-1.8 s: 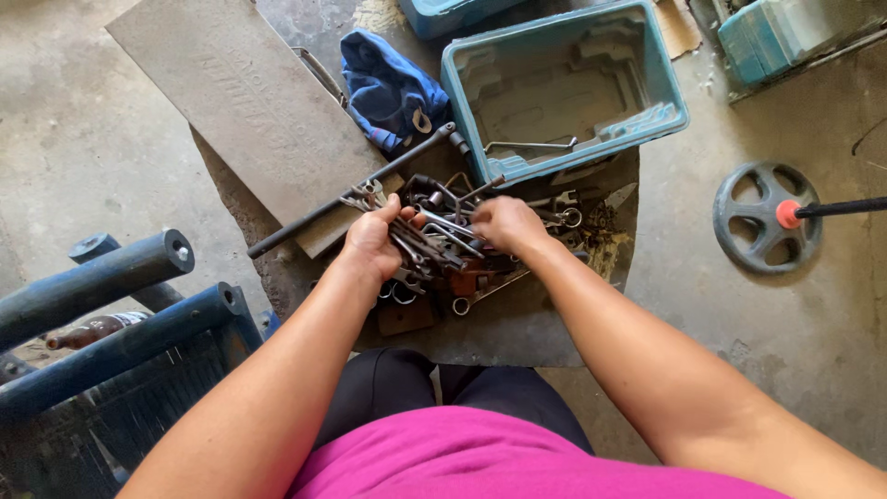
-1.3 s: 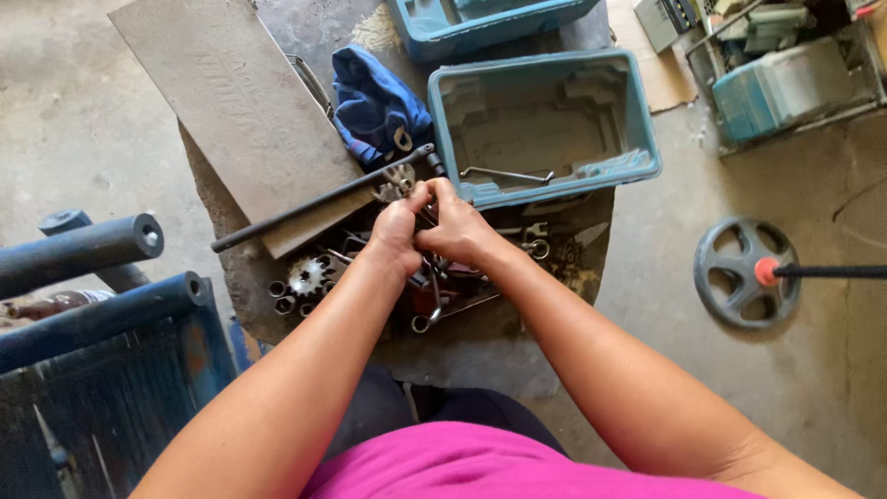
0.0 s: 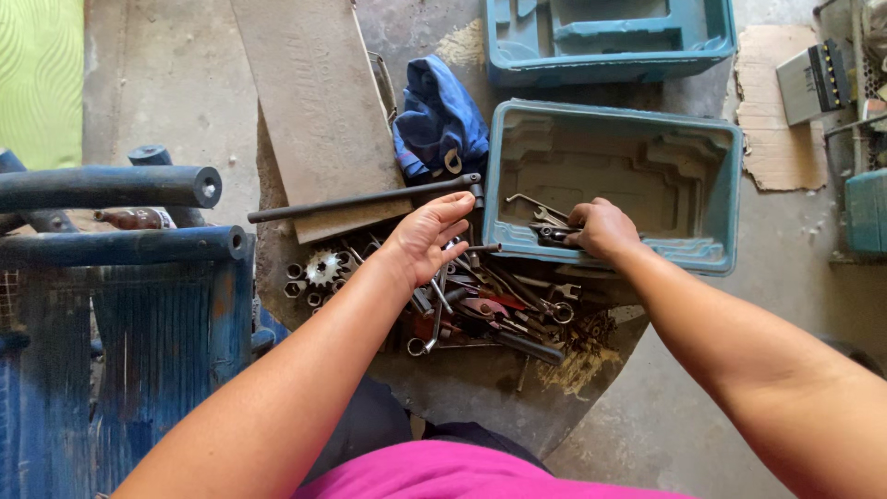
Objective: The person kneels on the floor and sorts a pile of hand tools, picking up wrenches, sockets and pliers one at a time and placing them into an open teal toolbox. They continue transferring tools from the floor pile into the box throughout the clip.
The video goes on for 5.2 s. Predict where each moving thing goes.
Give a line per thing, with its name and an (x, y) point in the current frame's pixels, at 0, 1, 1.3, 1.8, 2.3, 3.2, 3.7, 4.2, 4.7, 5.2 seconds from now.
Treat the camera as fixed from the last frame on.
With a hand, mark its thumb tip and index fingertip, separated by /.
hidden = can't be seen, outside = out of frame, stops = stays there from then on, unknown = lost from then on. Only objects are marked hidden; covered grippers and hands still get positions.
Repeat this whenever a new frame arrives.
bunch of small wrenches: (557, 227) (568, 236) (556, 234) (552, 232) (548, 228) (589, 242) stops
left hand: (469, 199)/(471, 194) (465, 194)/(469, 192) (467, 197)/(469, 193) (465, 196)/(467, 193) (462, 195)/(465, 190) (415, 190)/(438, 200) (358, 190)/(393, 201) (329, 200)/(364, 210) (300, 208)/(340, 215) (319, 204)/(357, 214)
right hand: (564, 244)/(571, 223) (611, 238)/(612, 230) (559, 241)/(570, 224) (565, 243)/(568, 226) (542, 249)/(541, 237) (539, 223)/(541, 218) (470, 297)/(479, 292) (426, 289)/(435, 275) (415, 289)/(428, 273) (433, 277)/(441, 272)

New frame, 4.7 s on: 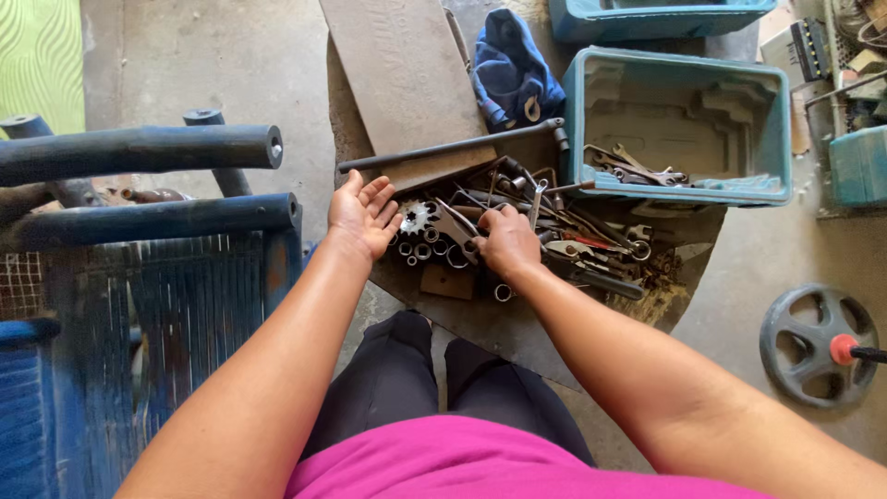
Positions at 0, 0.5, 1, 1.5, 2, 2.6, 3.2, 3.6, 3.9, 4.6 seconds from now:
left hand: (352, 170)/(388, 177) (372, 164)/(405, 175) (406, 160)/(437, 173) (432, 160)/(458, 175) (457, 160)/(479, 178) (469, 158)/(488, 179) (474, 156)/(492, 177) (477, 156)/(495, 176) (480, 160)/(497, 179) (473, 157)/(491, 176)
right hand: (474, 241)/(483, 225) (489, 228)/(495, 224) (528, 248)/(537, 243) (514, 259)/(523, 255) (536, 255)/(545, 232) (567, 256)/(579, 230) (577, 251)/(585, 235) (596, 238)/(601, 224) (590, 226)/(590, 220) (569, 228)/(573, 236)

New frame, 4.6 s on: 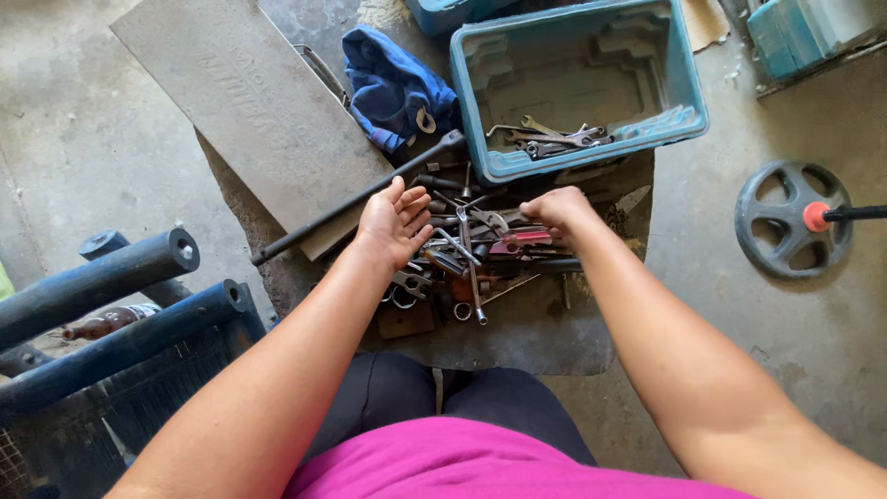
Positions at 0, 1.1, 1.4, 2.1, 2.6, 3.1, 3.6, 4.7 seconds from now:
dark open-end wrench: (507, 216) (450, 199) (447, 210) (411, 236) (425, 229) (443, 229) (432, 239) hidden
shiny combination wrench: hidden hidden hidden hidden (572, 227) (583, 198) (430, 221) (406, 249)
long offset ring wrench: (470, 263) (470, 263) (470, 263) (470, 263) (470, 263) (470, 263) (470, 263) (494, 256)
left hand: (398, 178)/(426, 188) (421, 176)/(442, 179) (416, 179)/(440, 185) (405, 187)/(418, 195) (420, 181)/(433, 192) (443, 180)/(454, 192) (402, 180)/(425, 189) (389, 195)/(399, 207)
right hand: (523, 208)/(529, 213) (485, 227)/(483, 230) (551, 218)/(549, 204) (561, 231)/(557, 217) (586, 243)/(596, 237) (594, 221)/(593, 231) (459, 233)/(454, 235) (486, 262)/(504, 252)

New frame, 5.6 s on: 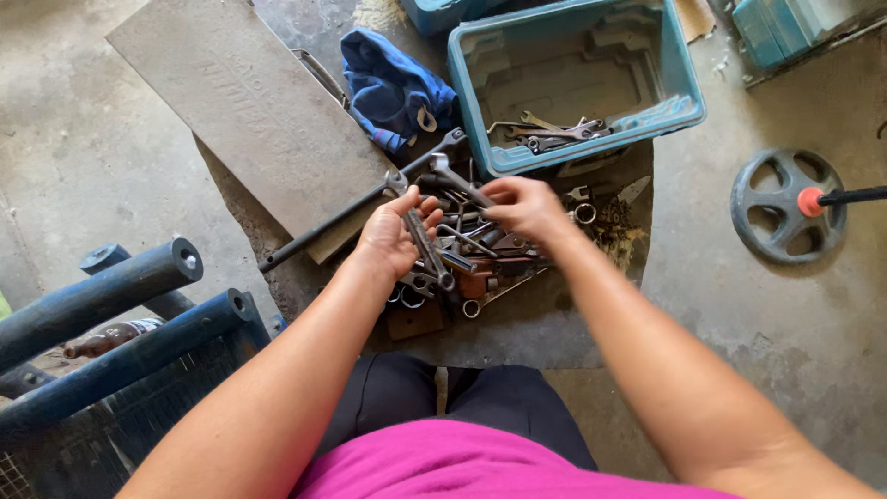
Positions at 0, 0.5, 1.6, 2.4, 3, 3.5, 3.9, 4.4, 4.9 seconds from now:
shiny combination wrench: (420, 236) (414, 237) (437, 267) (450, 264) (460, 261) (461, 252) (462, 258) (461, 253) (466, 246)
long offset ring wrench: (468, 190) (412, 230) (464, 280) (509, 286) (513, 285) (512, 283) (531, 296) (522, 275) (535, 268)
metal slip-joint pliers: hidden hidden (513, 223) (513, 223) (518, 206) (508, 182) (506, 180) (514, 185) (521, 193)
left hand: (412, 187)/(418, 197) (380, 192)/(395, 201) (403, 207)/(418, 220) (403, 236)/(423, 236) (415, 241)/(424, 244) (421, 244)/(424, 238) (425, 244)/(433, 237) (426, 234)/(435, 230) (440, 230)/(447, 224)
right hand: (488, 216)/(485, 197) (497, 225)/(498, 214) (541, 261)/(540, 244) (551, 239)/(547, 231) (506, 191)/(501, 174) (499, 178)/(502, 169) (499, 177)/(503, 173) (523, 187)/(519, 192) (531, 202)/(532, 191)

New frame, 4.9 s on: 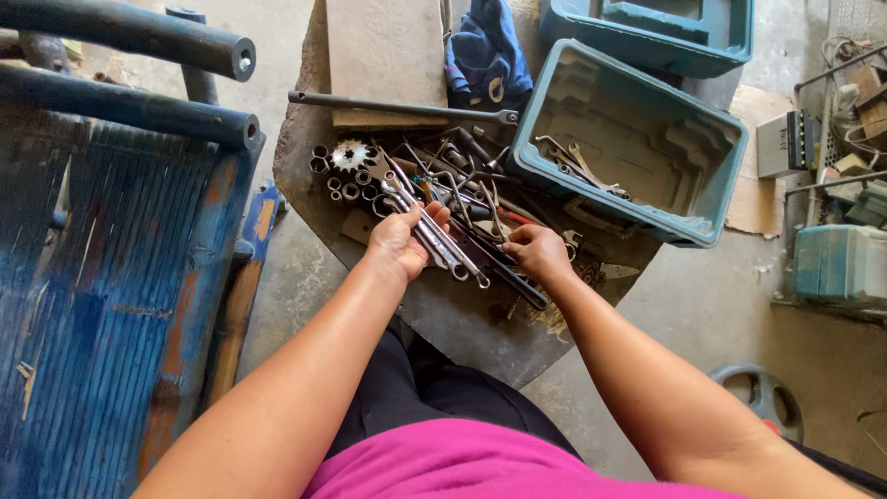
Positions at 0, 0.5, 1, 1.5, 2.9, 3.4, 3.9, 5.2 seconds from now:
shiny combination wrench: (425, 233) (413, 242) (408, 245) (417, 237) (371, 208) (379, 208) (394, 219) (392, 225)
long offset ring wrench: (439, 234) (421, 239) (405, 248) (411, 237) (363, 208) (367, 203) (385, 211) (383, 216)
metal slip-joint pliers: (498, 223) (500, 202) (479, 211) (460, 212) (384, 204) (398, 208) (407, 209) (411, 228)
left hand: (416, 203)/(426, 204) (393, 212)/(402, 212) (388, 192)/(402, 207) (395, 197)/(413, 195) (351, 167)/(364, 175) (365, 169)/(373, 176) (390, 168)/(397, 183) (385, 176)/(390, 190)
right hand: (504, 246)/(512, 241) (519, 224)/(517, 221) (504, 225)/(494, 227) (487, 230)/(476, 232) (417, 202)/(421, 206) (422, 204)/(424, 208) (422, 226)/(424, 226) (497, 248)/(495, 251)

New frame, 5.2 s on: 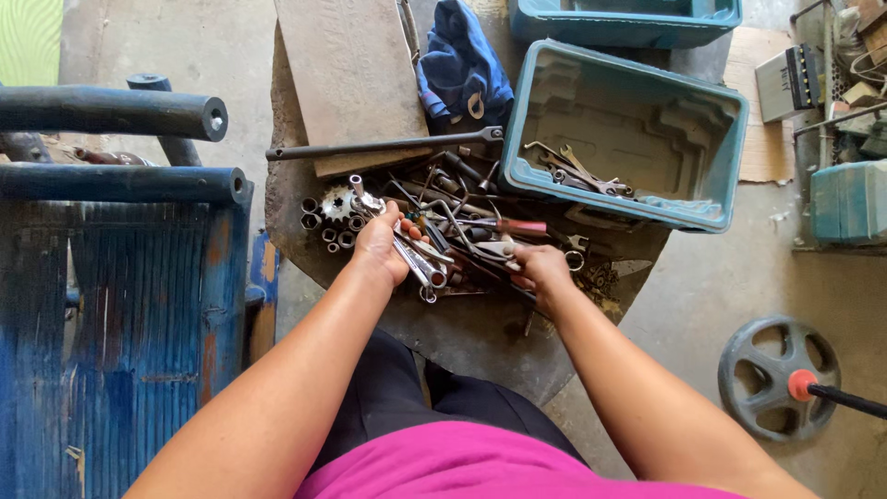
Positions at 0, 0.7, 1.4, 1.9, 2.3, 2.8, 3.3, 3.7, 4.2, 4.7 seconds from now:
shiny combination wrench: (407, 248) (424, 250) (429, 260) (426, 262) (422, 263) (424, 265) (426, 261) (439, 265) (427, 259) (414, 260)
long offset ring wrench: (396, 241) (413, 243) (422, 251) (418, 256) (413, 255) (414, 258) (416, 253) (434, 256) (422, 252) (406, 250)
metal slip-joint pliers: (427, 249) (444, 250) (450, 264) (447, 267) (443, 266) (443, 270) (445, 266) hidden hidden hidden
dark steel pliers: (496, 251) (541, 230) (540, 241) (524, 224) (517, 223) (517, 223) (517, 223) (517, 223) (517, 223) hidden
slim steel wrench: hidden hidden hidden hidden hidden (511, 263) (508, 263) (465, 248) (435, 263) (427, 260)
left hand: (391, 201)/(398, 214) (415, 200)/(419, 213) (439, 215)/(435, 222) (434, 217)/(429, 225) (427, 217)/(424, 224) (427, 221)/(425, 226) (432, 216)/(426, 222) (452, 218)/(448, 225) (425, 224)/(429, 231) (411, 218)/(414, 222)
right hand: (516, 248)/(514, 251) (547, 219)/(555, 213) (537, 194)/(540, 189) (556, 207)/(550, 207) (541, 249)/(549, 236) (531, 277)/(528, 267) (512, 291)/(518, 285) (470, 276)/(475, 270) (450, 275)/(451, 268) (509, 228)/(510, 214)

